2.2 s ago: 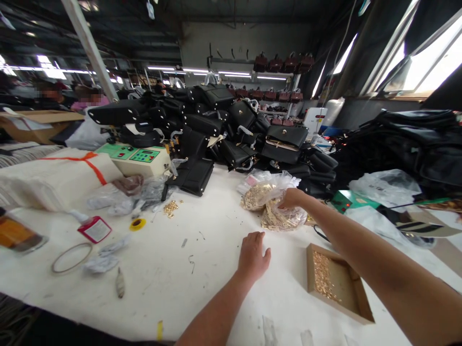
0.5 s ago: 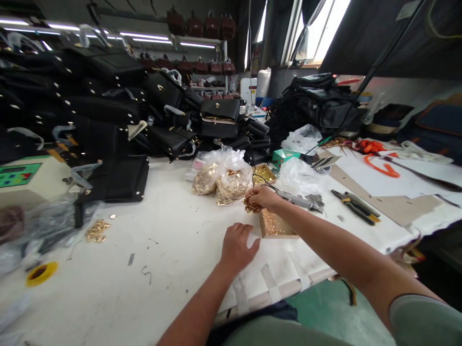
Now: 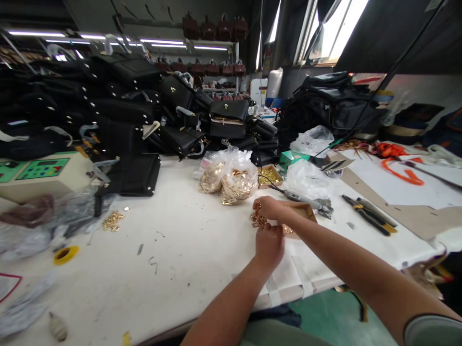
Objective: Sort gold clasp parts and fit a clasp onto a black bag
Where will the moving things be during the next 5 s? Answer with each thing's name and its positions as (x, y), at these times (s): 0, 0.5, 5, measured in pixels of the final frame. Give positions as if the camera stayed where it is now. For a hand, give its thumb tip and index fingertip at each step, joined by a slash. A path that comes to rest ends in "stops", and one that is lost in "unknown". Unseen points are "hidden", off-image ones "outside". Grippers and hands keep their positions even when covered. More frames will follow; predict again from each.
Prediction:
cardboard tray of small rivets: (296, 219) (306, 227) (282, 228)
left hand: (283, 238)/(281, 231) (295, 251)/(292, 243) (207, 228)/(209, 225)
right hand: (261, 213)/(254, 211) (262, 205)/(257, 199) unknown

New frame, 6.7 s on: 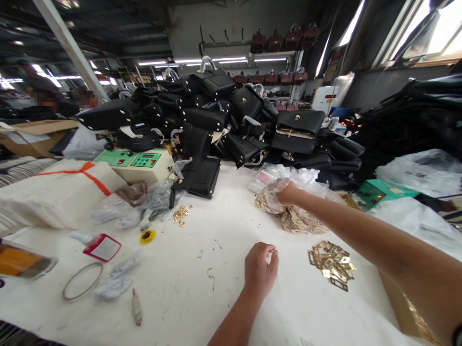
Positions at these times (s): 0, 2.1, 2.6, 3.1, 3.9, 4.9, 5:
handful of gold slotted plates: (331, 262) (331, 262) (331, 262) (331, 262) (331, 262) (354, 258) (364, 268)
handful of gold clasp plates: hidden hidden hidden (285, 178) (334, 246) (426, 339) (425, 339)
left hand: (273, 253)/(275, 251) (275, 251)/(276, 249) (273, 250)/(276, 250) (272, 251)/(275, 251) (286, 255)/(286, 250) (378, 267)/(367, 246) (362, 261)/(350, 241)

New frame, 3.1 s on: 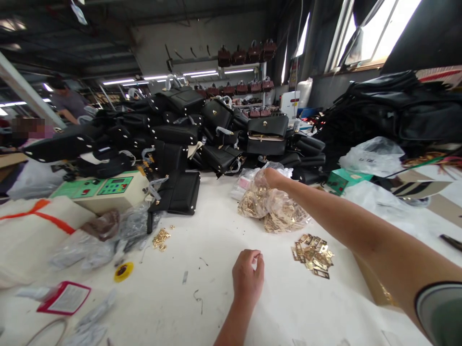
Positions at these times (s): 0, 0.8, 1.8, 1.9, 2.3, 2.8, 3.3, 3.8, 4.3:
handful of gold slotted plates: (313, 254) (313, 254) (332, 246) (341, 254) (344, 247) (365, 257) (360, 266) stops
handful of gold clasp plates: (261, 183) (307, 241) (395, 310) (394, 309) (404, 315) (400, 312) (289, 267) (293, 282) (289, 282)
left hand: (258, 258)/(261, 257) (271, 259)/(270, 254) (351, 251)/(341, 233) (337, 248)/(326, 232) (354, 260)/(336, 237) (355, 247)/(345, 232) (287, 286)/(276, 261) (299, 303)/(279, 258) (277, 287)/(273, 261)
right hand: (257, 184)/(260, 183) (307, 244)/(298, 231) (389, 288)/(373, 281) (390, 288)/(374, 281) (398, 292)/(381, 284) (397, 295)/(378, 282) (283, 271)/(281, 259) (306, 259)/(295, 251) (305, 276)/(295, 271)

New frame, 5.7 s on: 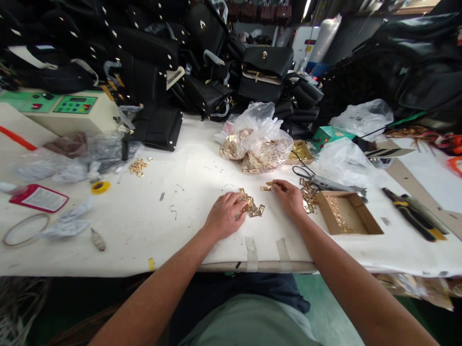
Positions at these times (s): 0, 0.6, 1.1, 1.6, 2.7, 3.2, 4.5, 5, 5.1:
left hand: (243, 213)/(248, 202) (243, 212)/(248, 202) (242, 208)/(245, 202) (236, 204)/(237, 207) (229, 198)/(230, 199) (230, 200)/(231, 199) (242, 212)/(246, 203) (240, 211)/(241, 210) (239, 212)/(239, 212)
right hand: (273, 186)/(272, 183) (272, 188)/(270, 183) (252, 202)/(249, 197) (242, 203)/(244, 203) (252, 195)/(252, 195) (266, 186)/(265, 184) (266, 212)/(261, 210) (269, 217)/(268, 214) (273, 217)/(272, 216)

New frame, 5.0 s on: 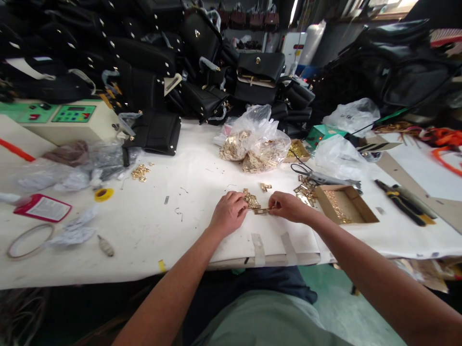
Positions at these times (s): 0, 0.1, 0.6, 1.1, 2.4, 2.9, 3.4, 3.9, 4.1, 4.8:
left hand: (245, 209)/(246, 208) (245, 210)/(245, 210) (245, 213)/(244, 213) (243, 213)/(244, 214) (244, 212)/(244, 213) (244, 212)/(244, 213) (247, 211)/(246, 212) (241, 211)/(245, 200) (240, 209)/(241, 195) (238, 207)/(240, 198)
right hand: (273, 213)/(272, 210) (276, 212)/(276, 212) (259, 209)/(259, 200) (260, 216)/(261, 216) (261, 214)/(261, 210) (264, 208)/(263, 206) (268, 191)/(269, 186) (255, 210)/(255, 207) (255, 212)/(254, 201) (256, 210)/(256, 209)

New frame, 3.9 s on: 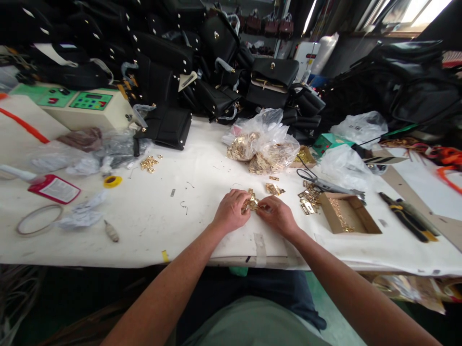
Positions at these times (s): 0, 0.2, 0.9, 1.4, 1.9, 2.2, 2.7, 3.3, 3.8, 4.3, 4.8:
right hand: (260, 210)/(259, 207) (260, 211)/(259, 201) (261, 209)/(261, 209) (265, 211)/(262, 210) (264, 213)/(261, 211) (273, 191)/(273, 186) (254, 201)/(252, 199) (253, 200)/(252, 200) (257, 203)/(258, 202) (272, 187)/(273, 187) (251, 203)/(246, 198)

